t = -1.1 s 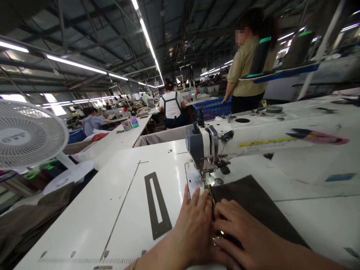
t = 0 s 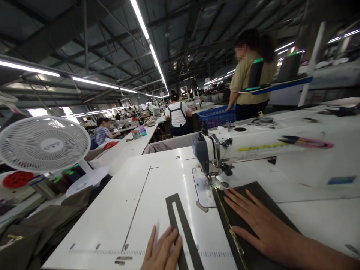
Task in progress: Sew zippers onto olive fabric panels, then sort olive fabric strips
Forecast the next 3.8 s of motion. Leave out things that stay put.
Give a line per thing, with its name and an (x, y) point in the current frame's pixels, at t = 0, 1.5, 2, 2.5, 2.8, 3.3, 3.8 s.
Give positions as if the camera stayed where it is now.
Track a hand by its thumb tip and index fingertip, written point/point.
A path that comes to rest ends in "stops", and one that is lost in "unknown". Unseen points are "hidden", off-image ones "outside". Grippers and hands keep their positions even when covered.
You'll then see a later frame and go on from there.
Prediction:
olive fabric panel with gold zipper: (256, 227) (248, 207) (250, 205) (250, 210) (249, 207) (245, 194) (245, 192)
slotted olive fabric strip: (183, 234) (210, 206) (208, 199) (213, 209) (218, 209) (221, 201) (222, 200)
left hand: (176, 265)/(181, 237) (208, 203)/(215, 200) unknown
right hand: (234, 228)/(223, 199) (225, 210)/(214, 194) (219, 204)/(211, 189) (225, 210)/(218, 193) (231, 217)/(218, 196) (232, 205)/(216, 189) (234, 204)/(218, 188)

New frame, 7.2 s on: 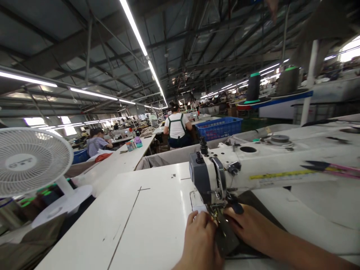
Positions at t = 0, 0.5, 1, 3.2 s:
olive fabric panel with gold zipper: (250, 224) (253, 227) (255, 223) (244, 212)
slotted olive fabric strip: (224, 231) (228, 232) (230, 231) (219, 217)
left hand: (220, 247)/(222, 231) (226, 240)/(230, 238) (227, 244)/(233, 243) (217, 221)/(217, 223)
right hand: (226, 218)/(221, 226) (226, 214)/(231, 221) (228, 207)/(232, 215) unknown

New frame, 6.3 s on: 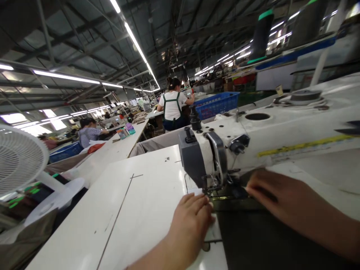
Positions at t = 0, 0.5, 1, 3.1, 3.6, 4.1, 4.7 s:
olive fabric panel with gold zipper: (264, 229) (268, 223) (272, 223) (247, 251) (280, 235) (261, 228) (261, 232)
slotted olive fabric strip: (242, 198) (256, 195) (258, 193) (242, 219) (226, 220) (225, 228) (232, 234)
left hand: (213, 216)/(216, 209) (212, 211)/(215, 209) (216, 208)/(216, 207) (232, 223)/(228, 224) (219, 234)/(219, 238) (214, 224)/(221, 219) (221, 239)/(221, 225)

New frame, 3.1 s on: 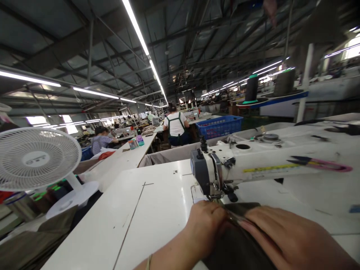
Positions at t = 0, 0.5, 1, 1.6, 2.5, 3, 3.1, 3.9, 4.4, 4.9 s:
olive fabric panel with gold zipper: (239, 240) (264, 233) (254, 233) (253, 234) (259, 247) (253, 235) (252, 231) (250, 221) (247, 217) (246, 218)
slotted olive fabric strip: (236, 218) (225, 221) (225, 232) (230, 234) (235, 249) (231, 241) (230, 237) (225, 226) (224, 221) (225, 225)
left hand: (230, 223)/(227, 224) (219, 231)/(220, 234) (216, 228)/(222, 225) (221, 240)/(222, 228) (221, 231)/(227, 235) (221, 231)/(227, 226) (225, 233)/(228, 228) (222, 225)/(223, 225) (218, 215)/(223, 217) (214, 218)/(218, 217)

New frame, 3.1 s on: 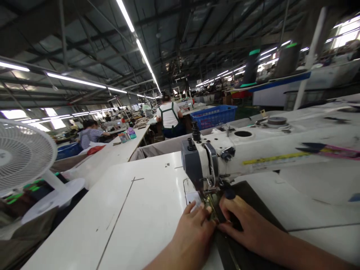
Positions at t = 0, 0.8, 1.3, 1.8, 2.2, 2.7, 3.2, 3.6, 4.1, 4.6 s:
olive fabric panel with gold zipper: (247, 227) (244, 216) (241, 211) (240, 212) (242, 208) (243, 205) (238, 203) (234, 199) (232, 194) (231, 193)
slotted olive fabric strip: (223, 234) (218, 223) (217, 217) (218, 220) (212, 208) (212, 207) (212, 207) (210, 205) (209, 202) (208, 202)
left hand: (218, 231)/(222, 225) (215, 223)/(216, 221) (211, 211)/(216, 212) (207, 214)/(210, 212) (216, 237)/(221, 227) (211, 219)/(217, 220) (208, 223)/(212, 215) (207, 214)/(211, 214) (209, 208)/(208, 209) (207, 208)/(208, 204)
right hand: (224, 221)/(225, 222) (223, 213)/(210, 203) (218, 200)/(210, 198) (216, 197)/(213, 200) (234, 231)/(213, 226) (231, 226)/(211, 218) (226, 222)/(212, 213) (227, 215)/(212, 209) (223, 204)/(206, 202) (220, 200)/(209, 203)

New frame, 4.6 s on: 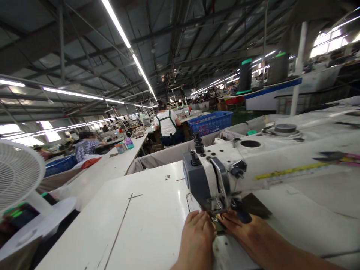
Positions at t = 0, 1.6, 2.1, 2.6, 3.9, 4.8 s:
olive fabric panel with gold zipper: (242, 210) (259, 236) (265, 243) (271, 249) (282, 256) (274, 250)
slotted olive fabric strip: (217, 222) (248, 231) (248, 225) (248, 220) (261, 216) (256, 210)
left hand: (216, 229)/(217, 225) (206, 223)/(228, 243) unknown

